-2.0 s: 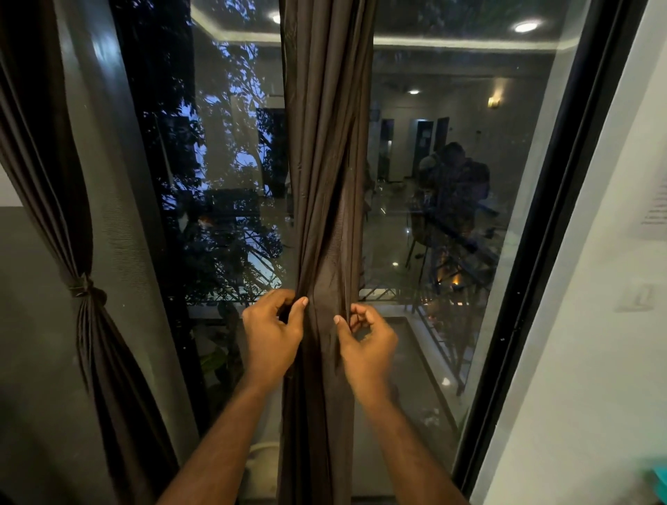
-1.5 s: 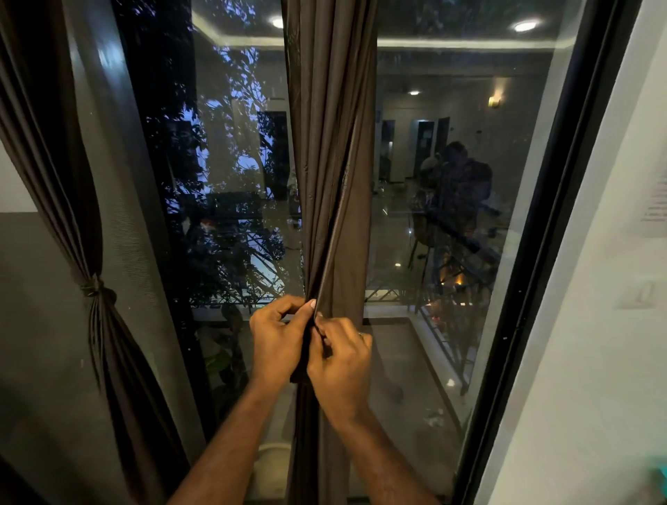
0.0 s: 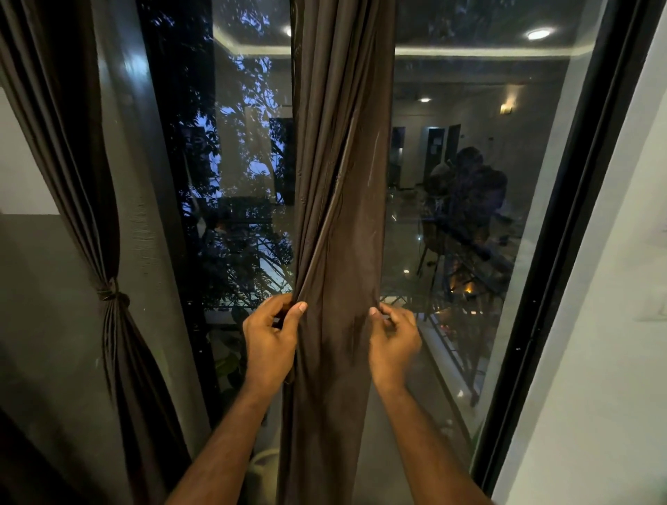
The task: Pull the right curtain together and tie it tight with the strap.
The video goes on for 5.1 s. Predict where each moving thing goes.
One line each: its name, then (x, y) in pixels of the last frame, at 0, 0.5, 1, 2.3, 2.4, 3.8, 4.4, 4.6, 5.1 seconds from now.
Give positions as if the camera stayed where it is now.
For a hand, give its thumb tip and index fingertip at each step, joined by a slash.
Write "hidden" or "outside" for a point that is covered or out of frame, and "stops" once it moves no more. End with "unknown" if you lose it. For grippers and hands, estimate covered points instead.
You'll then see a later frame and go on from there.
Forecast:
dark brown curtain: (336, 250) (340, 252) (342, 238) (341, 251) (342, 249) (339, 270) (337, 283) (337, 279) (334, 271)
left hand: (300, 303)/(300, 301) (305, 301)/(304, 296) (306, 299)/(307, 297) (329, 306)/(328, 316) (329, 306)/(329, 318) (327, 313)/(316, 329) (311, 309)/(302, 322) (314, 308)/(308, 316) (316, 307)/(314, 316)
right hand: (372, 310)/(376, 302) (357, 317)/(369, 314) (364, 320)/(362, 316) (333, 342)/(324, 346) (333, 341)/(324, 342) (342, 328)/(355, 305) (361, 336)/(362, 332) (353, 339)/(358, 328) (325, 342)/(320, 334)

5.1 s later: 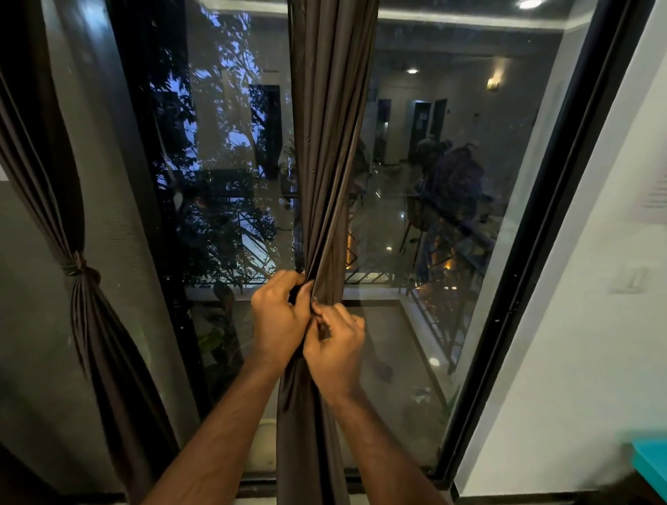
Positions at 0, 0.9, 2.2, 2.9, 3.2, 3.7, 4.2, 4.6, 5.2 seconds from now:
dark brown curtain: (324, 245) (316, 240) (298, 240) (297, 241) (301, 239) (300, 232) (292, 228) (295, 233) (299, 239)
dark brown curtain strap: hidden (273, 352) (272, 352) (263, 351) (327, 289) (316, 288) (289, 296) (296, 293) (309, 300)
left hand: (305, 282)/(302, 291) (295, 280)/(280, 296) (288, 289)/(290, 285) (287, 293)/(296, 281) (292, 293)/(300, 282) (286, 279)/(270, 290) (279, 277)/(271, 274) (295, 269)/(283, 285) (297, 282)/(304, 290)
right hand: (315, 317)/(309, 310) (334, 288)/(344, 270) (319, 306)/(313, 292) (306, 323)/(298, 328) (333, 286)/(326, 290) (314, 267)/(305, 282) (285, 283)/(272, 295) (287, 288)/(270, 293) (305, 306)/(312, 295)

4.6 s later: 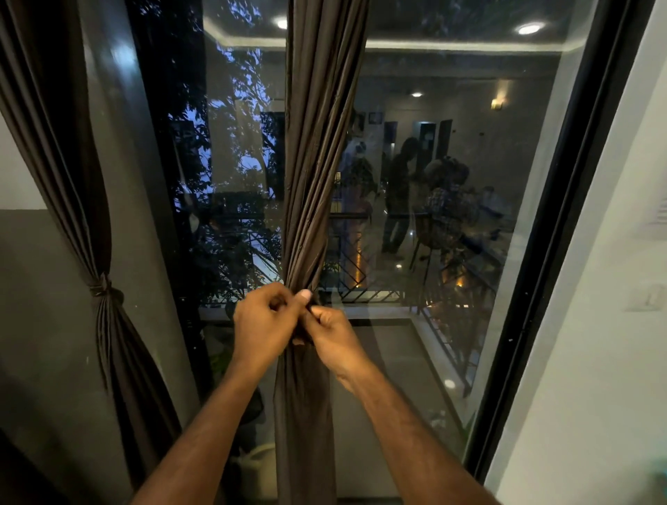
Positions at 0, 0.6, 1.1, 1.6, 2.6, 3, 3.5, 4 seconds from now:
dark brown curtain: (305, 255) (310, 261) (310, 262) (296, 259) (308, 257) (310, 258) (309, 252) (312, 241)
dark brown curtain strap: (306, 312) (320, 319) (310, 297) (303, 296) (316, 294) (314, 298) (306, 295) (301, 279)
left hand: (306, 290)/(294, 304) (307, 302)/(314, 310) (309, 304)/(301, 318) (299, 300)/(291, 315) (308, 292)/(305, 298) (316, 300)/(315, 299) (291, 271)/(294, 270) (280, 232)/(283, 238)
right hand: (298, 308)/(281, 313) (316, 325)/(322, 315) (313, 305)/(327, 279) (310, 309)/(303, 289) (327, 300)/(323, 283) (315, 314)/(326, 313) (315, 306)/(317, 315) (310, 302)/(313, 312)

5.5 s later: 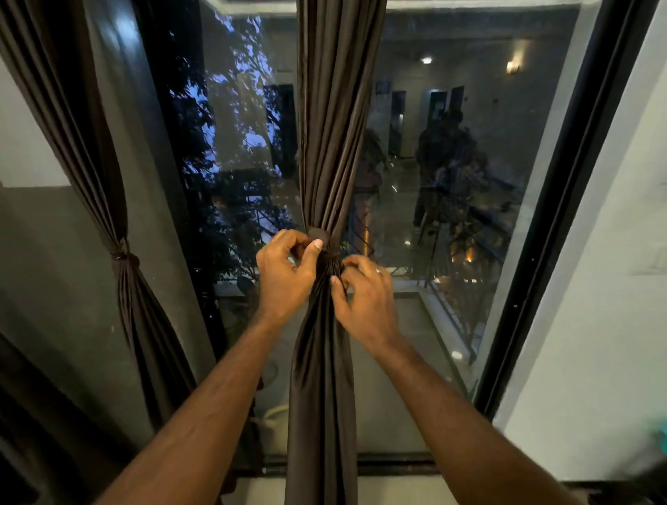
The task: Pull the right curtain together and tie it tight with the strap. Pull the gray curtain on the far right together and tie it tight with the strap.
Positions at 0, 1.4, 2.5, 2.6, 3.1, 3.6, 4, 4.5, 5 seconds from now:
left hand: (316, 242)/(308, 257) outside outside outside outside outside outside outside outside
right hand: (337, 280)/(343, 287) outside outside outside outside outside outside outside outside

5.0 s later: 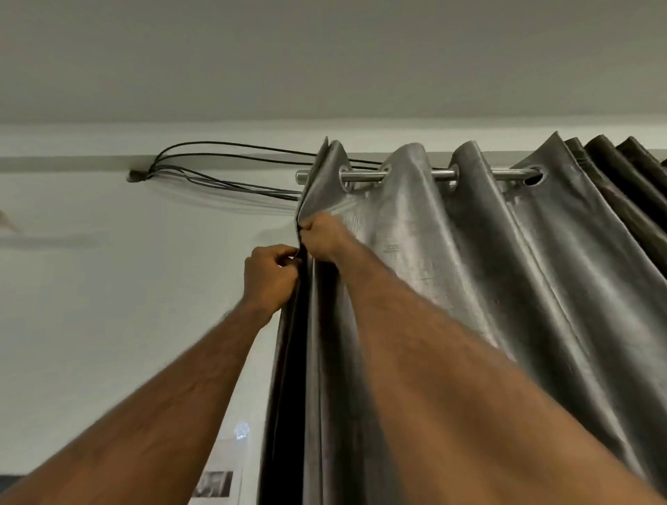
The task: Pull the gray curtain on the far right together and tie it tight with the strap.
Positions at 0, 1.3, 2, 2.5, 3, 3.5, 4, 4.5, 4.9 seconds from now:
gray curtain: (406, 302) (388, 339) (448, 355) (443, 360) (344, 348) (379, 350) (374, 343) (362, 352) outside
left hand: (298, 259)/(304, 253) (332, 262)/(340, 257) (364, 265)/(356, 251) (365, 267)/(357, 251) (338, 273)/(345, 269) (383, 265)/(359, 256) (363, 276)/(362, 271) (368, 280)/(370, 268) (349, 364)/(374, 378)
right hand: (310, 237)/(302, 240) (337, 227)/(334, 233) (444, 229)/(471, 215) (483, 266)/(482, 256) (329, 222)/(322, 227) (384, 246)/(369, 230) (427, 259)/(420, 257) (377, 270)/(372, 267) (392, 377)/(384, 342)

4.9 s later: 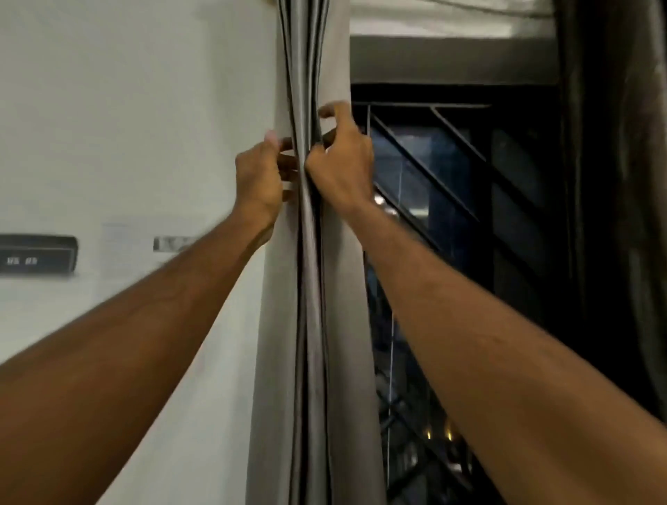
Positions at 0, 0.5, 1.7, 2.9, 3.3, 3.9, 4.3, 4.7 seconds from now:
gray curtain: (315, 271) (302, 390) (345, 490) outside outside outside outside outside
left hand: (278, 133)/(304, 148) (281, 413)/(286, 403) outside outside outside outside outside outside
right hand: (321, 148)/(317, 116) (291, 393)/(313, 363) outside outside outside outside outside outside

